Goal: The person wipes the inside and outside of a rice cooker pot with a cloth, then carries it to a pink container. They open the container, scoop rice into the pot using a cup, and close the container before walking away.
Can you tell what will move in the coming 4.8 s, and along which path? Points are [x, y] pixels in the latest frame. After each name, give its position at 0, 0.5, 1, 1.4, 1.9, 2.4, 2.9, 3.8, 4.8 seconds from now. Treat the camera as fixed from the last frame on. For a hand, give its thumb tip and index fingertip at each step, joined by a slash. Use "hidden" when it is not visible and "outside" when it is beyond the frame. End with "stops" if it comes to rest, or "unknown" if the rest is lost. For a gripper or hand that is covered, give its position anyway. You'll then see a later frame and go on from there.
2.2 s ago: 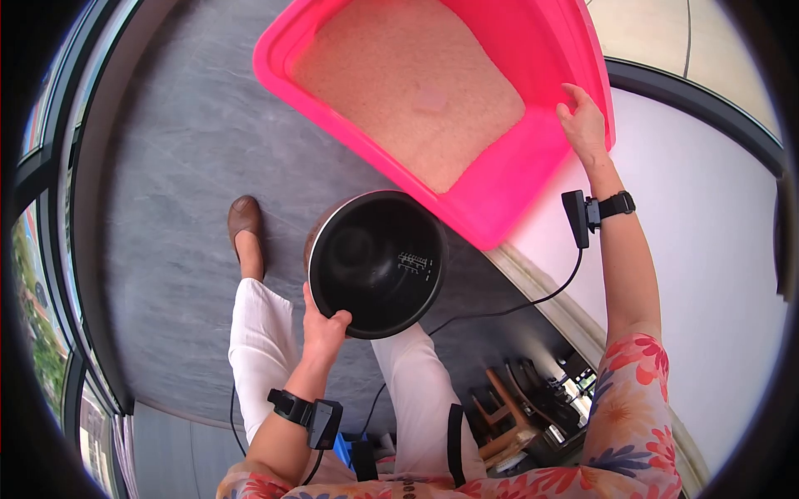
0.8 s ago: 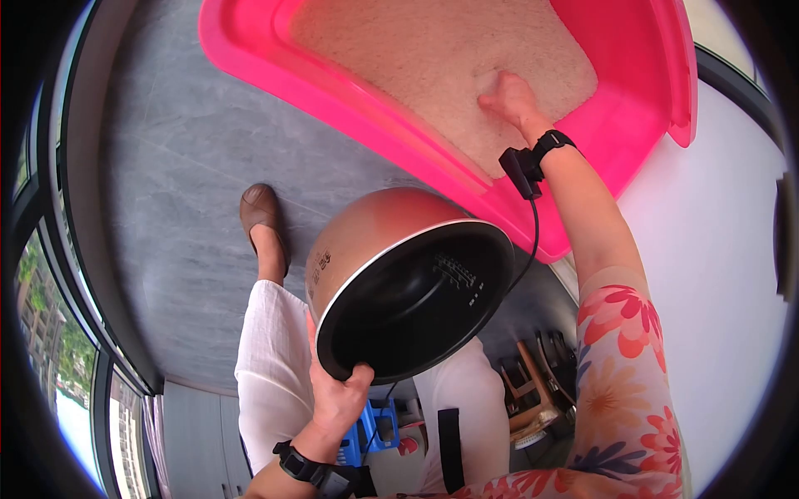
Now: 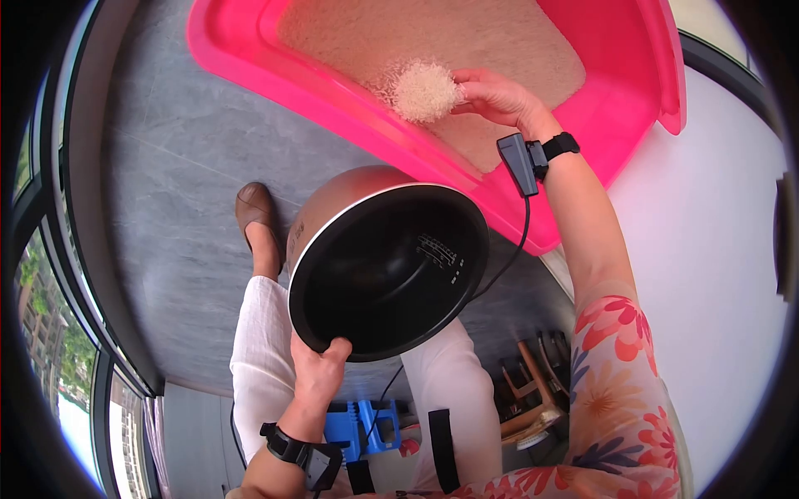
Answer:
clear plastic measuring cup: [423, 92] [477, 98] [460, 235] [405, 253] [418, 260] [539, 171] [484, 109] stops
small tan garlic clove: hidden hidden hidden hidden hidden hidden hidden [490, 75] [468, 41]
left hand: [340, 339]/[328, 300] [340, 338]/[327, 298] [340, 333]/[314, 283] [345, 334]/[297, 286] [344, 335]/[296, 287] [341, 330]/[300, 281] [343, 336]/[319, 281] [339, 336]/[317, 281] [336, 332]/[298, 278]
right hand: [454, 91]/[433, 82] [513, 112]/[484, 97] [498, 288]/[478, 228] [390, 279]/[426, 255] [387, 261]/[415, 277] [559, 192]/[527, 190] [374, 240]/[376, 236] [512, 97]/[501, 93] [474, 82]/[499, 68]

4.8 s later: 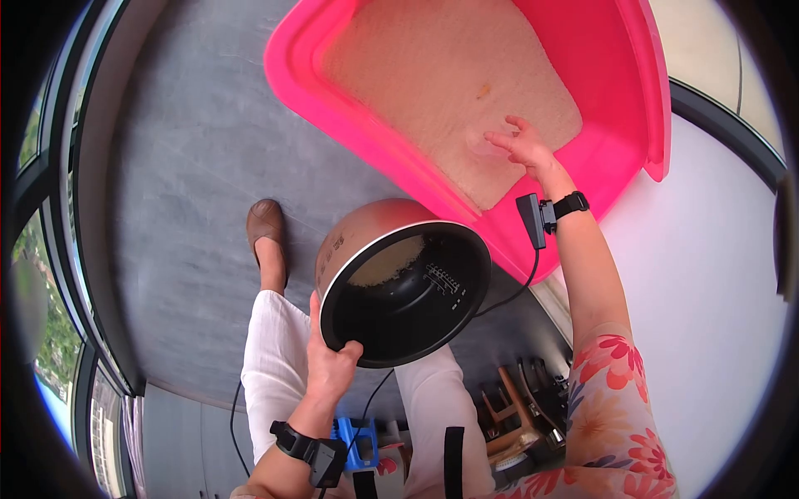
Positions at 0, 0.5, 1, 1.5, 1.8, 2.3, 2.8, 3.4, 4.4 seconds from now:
clear plastic measuring cup: [482, 140] outside [423, 25] [392, 71] [384, 79] [453, 101] [489, 109] [524, 203] [407, 282]
left hand: [352, 346]/[317, 295] [352, 344]/[308, 294] [352, 344]/[307, 292] [348, 341]/[304, 289] [347, 341]/[305, 286] [346, 343]/[313, 290] [347, 343]/[335, 299] [348, 342]/[331, 290] [346, 341]/[303, 289]
right hand: [486, 130]/[508, 117] [428, 12]/outside [405, 44]/[422, 18] [386, 74]/[395, 55] [403, 73]/[387, 75] [486, 110]/[463, 102] [523, 134]/[501, 125] [574, 265]/[534, 207] [396, 264]/[408, 285]

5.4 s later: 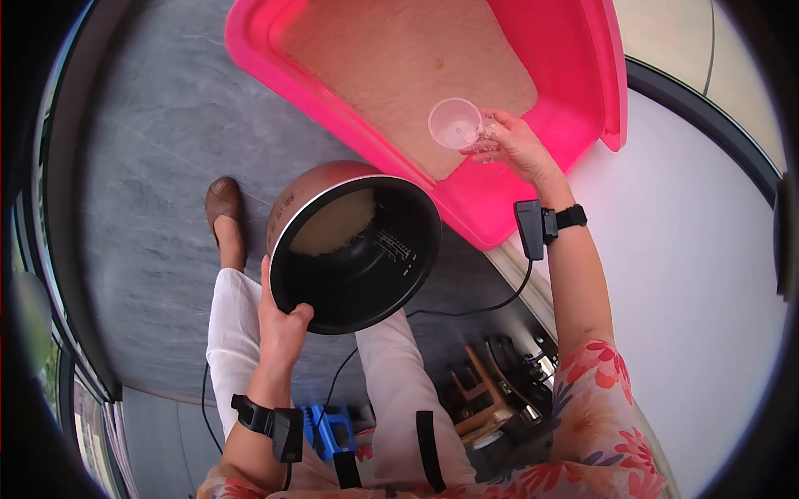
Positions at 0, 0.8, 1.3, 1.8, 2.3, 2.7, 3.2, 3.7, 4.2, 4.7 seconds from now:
clear plastic measuring cup: [456, 124] [380, 89] [415, 102] [439, 120] [443, 115] [463, 131] [474, 120] [454, 106] [450, 120] [457, 125]
left hand: [302, 310]/[269, 257] [301, 307]/[266, 253] [301, 309]/[271, 255] [303, 309]/[284, 258] [306, 308]/[300, 276] [306, 314]/[297, 272] [305, 312]/[285, 257] [304, 309]/[289, 265] stops
right hand: [479, 129]/[474, 117] [400, 90]/[408, 78] [431, 108]/[436, 110] [459, 129]/[441, 113] [459, 126]/[450, 126] [482, 146]/[466, 132] [497, 142]/[464, 114] [471, 124]/[449, 112] [462, 130]/[458, 133] [469, 138]/[460, 135]

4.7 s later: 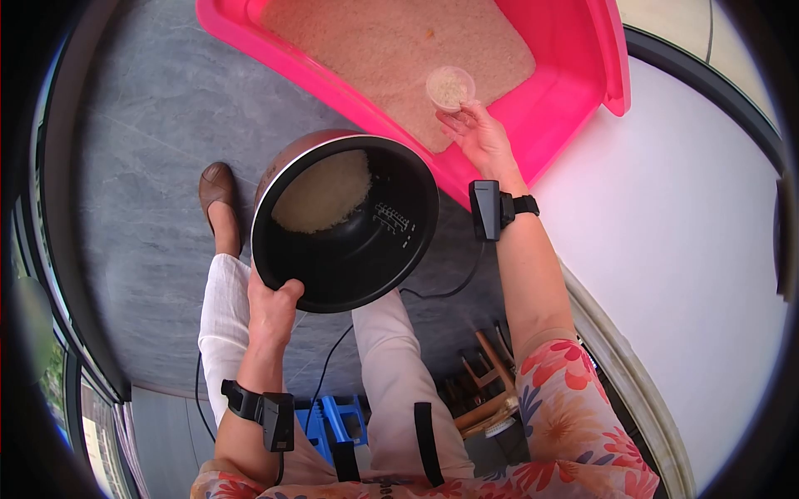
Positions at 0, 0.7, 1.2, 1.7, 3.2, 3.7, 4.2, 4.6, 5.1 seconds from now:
clear plastic measuring cup: [451, 89] [458, 86] [379, 211] [341, 261] [435, 92] stops
left hand: [294, 284]/[282, 243] [295, 285]/[284, 243] [296, 282]/[258, 233] [294, 280]/[254, 233] [292, 283]/[256, 229] [293, 284]/[260, 232] [294, 287]/[271, 231] [295, 284]/[280, 239] [297, 282]/[288, 244]
right hand: [464, 101]/[455, 100] [484, 108]/[452, 82] [409, 214]/[396, 207] [358, 226]/[358, 266] [453, 79]/[447, 77] [455, 89]/[450, 86] [443, 109]/[428, 114] [459, 127]/[440, 131] [455, 125]/[447, 116]

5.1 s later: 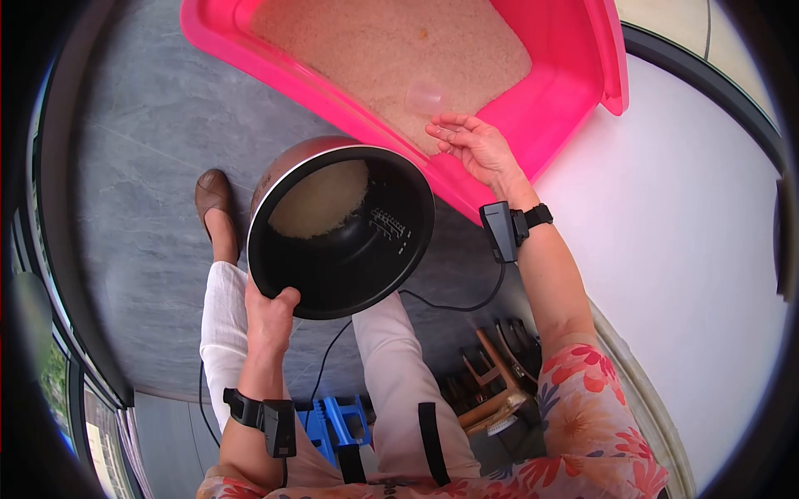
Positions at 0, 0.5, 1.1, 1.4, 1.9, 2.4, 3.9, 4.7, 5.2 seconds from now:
right hand: [449, 128]/[441, 119] [454, 120]/[443, 114] [453, 125]/[445, 112] [454, 127]/[449, 106] [455, 129]/[457, 98] [460, 158]/[453, 144] [456, 130]/[430, 127] [415, 205]/[401, 160] [377, 221]/[356, 202]

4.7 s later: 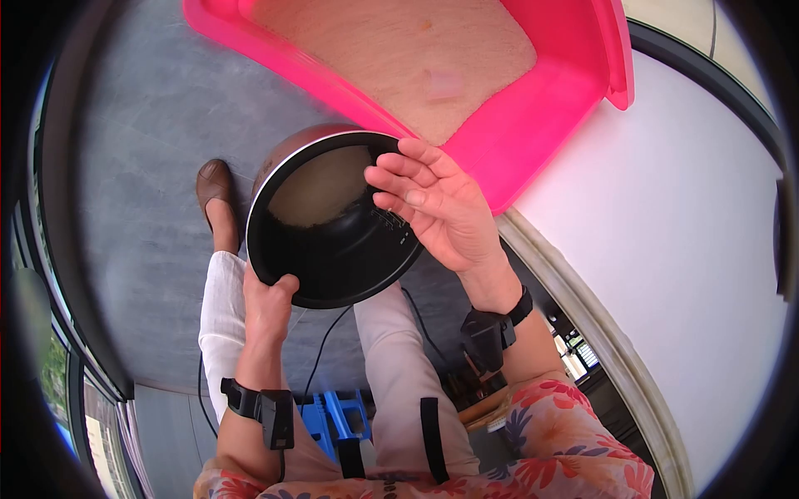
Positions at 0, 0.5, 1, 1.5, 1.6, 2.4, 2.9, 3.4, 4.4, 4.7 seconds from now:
left hand: [287, 279]/[278, 244] [291, 281]/[280, 240] [293, 278]/[269, 229] [295, 267]/[274, 225] [296, 266]/[273, 226] [297, 263]/[275, 226] [298, 262]/[280, 229] [297, 262]/[279, 229] [296, 260]/[279, 229] [296, 255]/[285, 234]
right hand: [415, 191]/[401, 145] [377, 209]/[357, 190] [322, 220]/[294, 206] [323, 226]/[304, 205] [322, 225]/[304, 205] [319, 243]/[310, 212] [289, 300]/[283, 228] [301, 299]/[291, 227] [324, 277]/[300, 224] [340, 247]/[327, 205]

